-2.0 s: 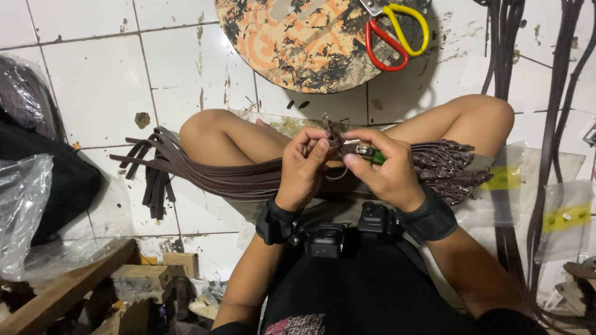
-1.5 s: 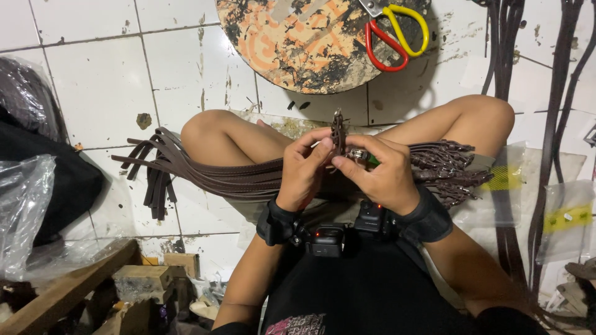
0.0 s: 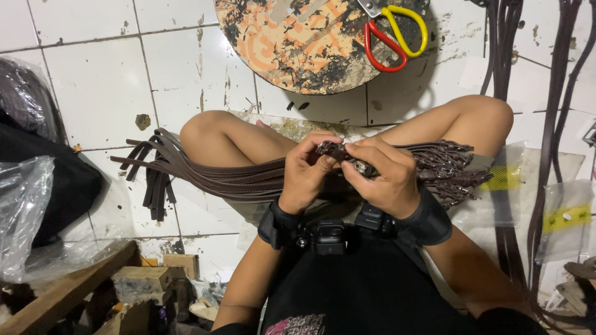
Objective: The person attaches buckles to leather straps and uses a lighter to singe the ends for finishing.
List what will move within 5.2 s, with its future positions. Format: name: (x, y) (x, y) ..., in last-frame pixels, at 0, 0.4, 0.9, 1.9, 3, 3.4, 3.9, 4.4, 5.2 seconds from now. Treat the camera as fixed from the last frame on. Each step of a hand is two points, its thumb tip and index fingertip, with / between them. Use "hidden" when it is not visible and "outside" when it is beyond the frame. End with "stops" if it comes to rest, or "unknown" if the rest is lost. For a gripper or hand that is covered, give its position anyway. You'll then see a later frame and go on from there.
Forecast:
green lighter: (366, 168) (368, 166) (371, 162) (375, 154) (370, 157) (374, 155) (405, 156) (417, 152) (418, 161)
brown leather strap with buckle: (337, 153) (336, 148) (349, 152) (331, 143) (331, 140) (339, 141) (353, 152) (358, 149) (357, 154)
left hand: (335, 156)/(338, 143) (331, 153)/(335, 138) (342, 155)/(338, 140) (317, 143)/(320, 128) (333, 150)/(324, 116) (340, 153)/(346, 139) (356, 161)/(353, 142) (356, 158)/(358, 137) (355, 163)/(356, 141)
right hand: (345, 163)/(351, 147) (346, 161)/(350, 143) (367, 137)/(370, 145) (353, 154)/(354, 143) (349, 156)/(353, 148) (353, 155)/(354, 145) (376, 153)/(372, 141) (388, 146)/(377, 138) (385, 153)/(377, 143)

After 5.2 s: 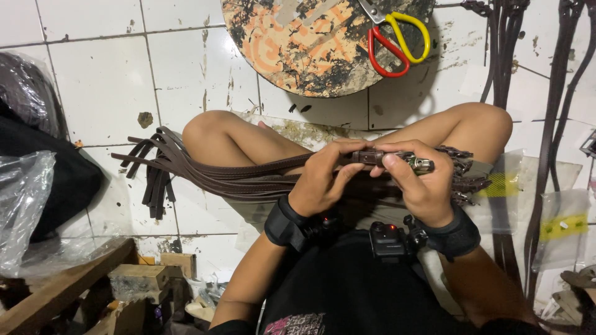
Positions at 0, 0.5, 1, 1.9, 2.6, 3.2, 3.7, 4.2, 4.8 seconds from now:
green lighter: (422, 166) (418, 172) (412, 191) (407, 196) (542, 180) (546, 190) (261, 173) (271, 161) (298, 155)
brown leather strap with buckle: (361, 157) (359, 160) (354, 161) (357, 163) (359, 157) (304, 169) (228, 181) (223, 170) (248, 156)
left hand: (360, 166)/(361, 144) (358, 167)/(356, 150) (356, 166)/(352, 148) (355, 166)/(356, 141) (204, 158)/(207, 159) (110, 173)/(108, 181) (206, 179)/(204, 177) (81, 182)/(86, 180) (237, 168)/(238, 156)
right hand: (389, 157)/(381, 147) (388, 163)/(380, 152) (385, 181)/(379, 166) (374, 182)/(371, 166) (545, 153)/(532, 158) (527, 180)/(526, 182) (244, 186)/(234, 154) (255, 175)/(263, 172) (276, 161)/(272, 146)

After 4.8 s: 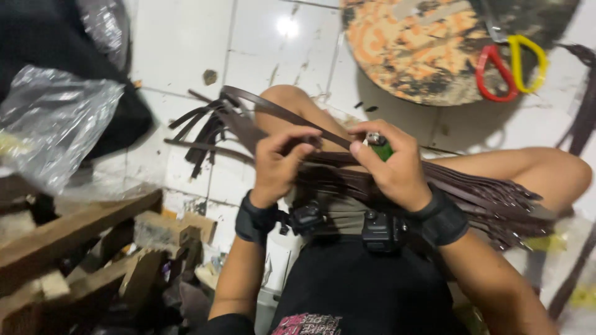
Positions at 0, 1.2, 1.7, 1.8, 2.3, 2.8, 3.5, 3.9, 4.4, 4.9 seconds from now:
green lighter: (380, 146) (448, 161) (422, 168) (424, 169) (424, 171) (422, 172) (442, 164) (449, 168) (480, 149) (396, 162)
brown leather strap with buckle: (326, 135) (391, 139) (377, 134) (376, 135) (378, 135) (379, 136) (383, 133) (381, 133) (384, 143) (381, 137)
left hand: (311, 144)/(314, 133) (402, 164)/(401, 162) (410, 162)/(410, 163) (410, 162)/(409, 164) (412, 163)/(409, 164) (408, 163)/(407, 164) (415, 171)/(415, 159) (416, 169)/(416, 150) (383, 137)/(387, 130) (368, 144)/(369, 138)
right hand: (356, 147)/(354, 131) (444, 166)/(436, 153) (432, 157)/(414, 170) (435, 157)/(412, 165) (436, 158)/(412, 167) (432, 160)/(410, 169) (426, 166)/(420, 156) (427, 168)/(425, 153) (461, 147)/(459, 147) (390, 170)/(391, 153)

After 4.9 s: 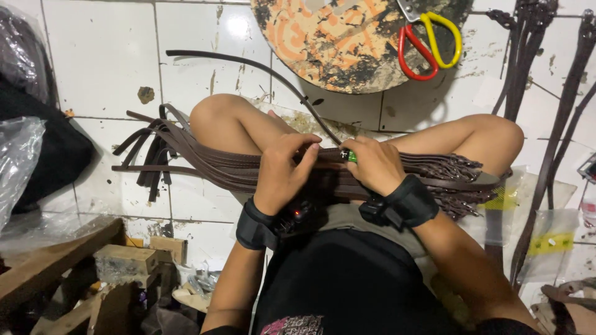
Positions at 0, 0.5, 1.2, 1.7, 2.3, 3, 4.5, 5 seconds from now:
green lighter: (350, 156) (361, 154) (418, 156) (394, 75) (352, 61) stops
brown leather strap with buckle: (331, 135) (324, 135) (327, 128) (337, 133) (321, 125) (330, 146) (323, 146) (309, 166)
left hand: (314, 146)/(315, 139) (305, 146)/(306, 140) (350, 155)/(347, 150) (330, 165)/(331, 154) (271, 148)/(287, 140) (277, 125)/(296, 114) (256, 140)/(271, 155) (267, 141)/(272, 158)
right hand: (347, 164)/(345, 147) (356, 162)/(350, 148) (406, 145)/(403, 148) (388, 93)/(397, 58) (338, 156)/(342, 150) (372, 177)/(367, 175) (335, 159)/(330, 156) (329, 182)/(338, 193)

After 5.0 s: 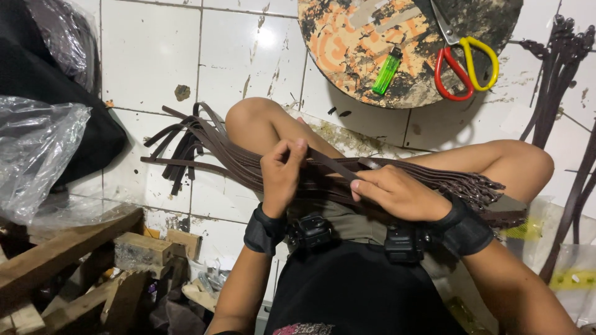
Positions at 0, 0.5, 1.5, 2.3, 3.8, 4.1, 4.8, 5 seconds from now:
brown leather strap with buckle: (337, 168) (334, 176) (340, 164) (298, 152) outside outside hidden hidden
left hand: (299, 141)/(301, 158) (307, 145)/(306, 162) (330, 161)/(337, 144) (346, 178)/(342, 174) outside outside (409, 144)/(408, 141) (419, 157)/(418, 154)
right hand: (356, 186)/(362, 198) (357, 194)/(366, 205) (339, 171)/(334, 163) (361, 185)/(357, 179) outside unknown

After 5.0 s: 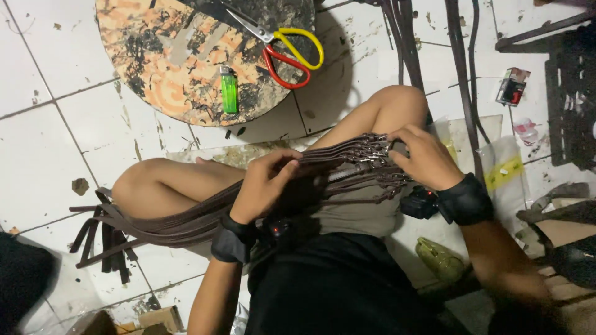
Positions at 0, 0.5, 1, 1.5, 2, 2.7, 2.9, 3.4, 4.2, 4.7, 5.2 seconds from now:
green lighter: (229, 90) (229, 90) (229, 90) (229, 90) (229, 90) (224, 100) (239, 103) (273, 168) (284, 174) stops
brown leather strap with buckle: hidden (346, 171) (358, 169) (294, 148) (221, 169) (219, 194) (219, 197) (229, 172) (251, 175) (255, 177) (256, 178)
left hand: (295, 163)/(297, 158) (325, 169)/(326, 159) (343, 172)/(342, 165) (285, 164)/(286, 160) (215, 182)/(208, 164) (198, 181)/(204, 166) (199, 183)/(204, 171) (233, 184)/(224, 166) (255, 185)/(243, 165) (258, 186)/(245, 167) (258, 187)/(247, 169)
right hand: (391, 153)/(391, 139) (402, 179)/(404, 161) (411, 174)/(411, 163) (321, 160)/(318, 133) (253, 164)/(248, 153) (223, 128)/(214, 101) (233, 120)/(235, 111) (274, 174)/(265, 161) (282, 155)/(275, 158) (278, 160)/(272, 169) (277, 164)/(278, 174)

